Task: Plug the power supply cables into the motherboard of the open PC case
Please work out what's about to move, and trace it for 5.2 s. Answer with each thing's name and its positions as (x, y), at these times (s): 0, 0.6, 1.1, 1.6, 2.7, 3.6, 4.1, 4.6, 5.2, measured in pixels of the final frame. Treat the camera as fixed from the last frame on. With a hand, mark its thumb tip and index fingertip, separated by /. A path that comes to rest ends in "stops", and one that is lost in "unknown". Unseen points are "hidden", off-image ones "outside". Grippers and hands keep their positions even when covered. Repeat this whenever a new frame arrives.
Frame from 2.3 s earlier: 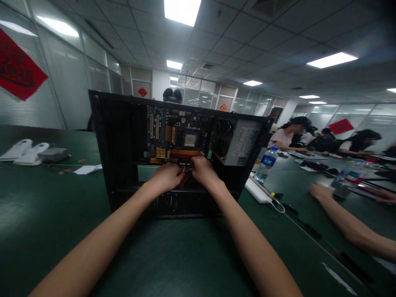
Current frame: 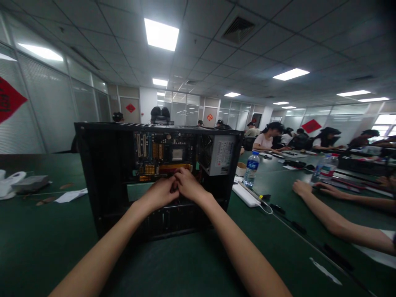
black 24-pin power connector with multicolored cable: (174, 185) (175, 192) (180, 192) (175, 181) (173, 167) (173, 169) (178, 175) (179, 173) (175, 180)
left hand: (177, 191)/(175, 190) (174, 199)/(174, 199) (182, 195)/(179, 202) (179, 175)/(177, 183) (175, 185)/(180, 156) (178, 178)/(180, 158) (176, 187)/(185, 162) (175, 187)/(183, 158) (175, 194)/(180, 166)
right hand: (178, 180)/(173, 183) (178, 198)/(174, 203) (181, 204)/(181, 205) (176, 169)/(180, 185) (181, 164)/(190, 184) (179, 182)/(183, 191) (177, 179)/(173, 166) (177, 176)/(173, 161) (175, 180)/(166, 159)

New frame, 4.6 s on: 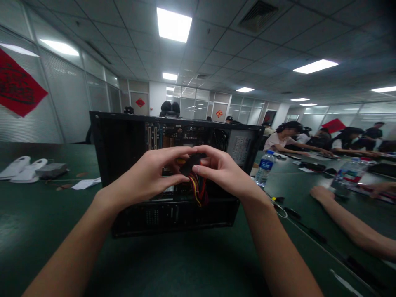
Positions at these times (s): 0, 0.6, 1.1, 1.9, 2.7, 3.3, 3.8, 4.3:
black 24-pin power connector with multicolored cable: (192, 167) (188, 174) (187, 179) (187, 172) (187, 175) (184, 176) stops
left hand: (189, 181)/(197, 151) (187, 189)/(193, 160) (183, 183)/(188, 163) (181, 173)/(185, 165) (182, 177)/(185, 177) (179, 176)/(181, 175) (179, 176)/(179, 178) unknown
right hand: (191, 170)/(186, 155) (188, 174)/(178, 152) (186, 177)/(178, 174) (186, 170)/(185, 168) (195, 176)/(191, 176) (194, 178)/(190, 176) stops

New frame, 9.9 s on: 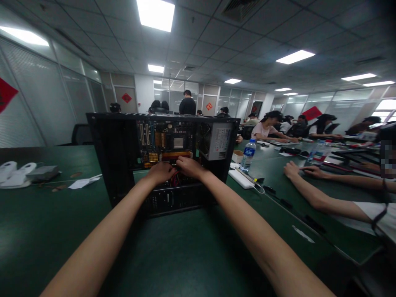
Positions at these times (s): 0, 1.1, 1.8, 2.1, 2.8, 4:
right hand: (180, 168)/(178, 167) (182, 169)/(180, 165) (183, 166)/(183, 166) (184, 166)/(183, 166) (184, 166)/(183, 167) (171, 176)/(156, 168)

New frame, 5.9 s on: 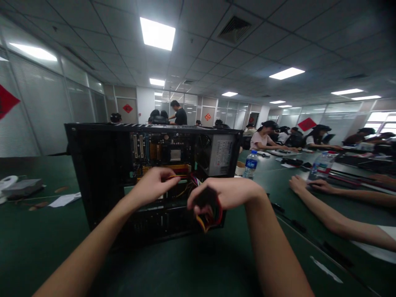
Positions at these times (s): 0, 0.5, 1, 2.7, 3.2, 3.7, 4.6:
black 24-pin power connector with multicolored cable: (207, 200) (193, 257) stops
yellow, red and black wires with white connectors: (181, 178) (173, 182) (165, 175) (152, 173) (154, 168) (150, 168) (166, 176)
left hand: (180, 179)/(176, 185) (179, 181)/(180, 176) (155, 172)/(159, 168) (161, 172)/(165, 160) (159, 165)/(158, 148) (162, 161)/(159, 147) (153, 168)/(154, 160)
right hand: (192, 207)/(187, 211) (166, 205)/(167, 211) unknown

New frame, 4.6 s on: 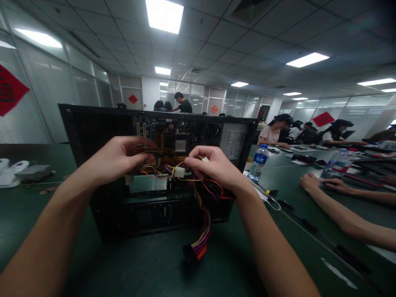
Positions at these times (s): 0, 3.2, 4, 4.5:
black 24-pin power connector with multicolored cable: (194, 252) (158, 200) (198, 144) (182, 161)
yellow, red and black wires with white connectors: (168, 167) (172, 180) hidden hidden
left hand: (155, 157)/(157, 149) (164, 203)/(163, 200) (173, 195)/(179, 178) (172, 185)/(171, 160)
right hand: (183, 162)/(187, 165) (177, 183)/(176, 185) (193, 155)/(197, 167) (182, 176)/(180, 179)

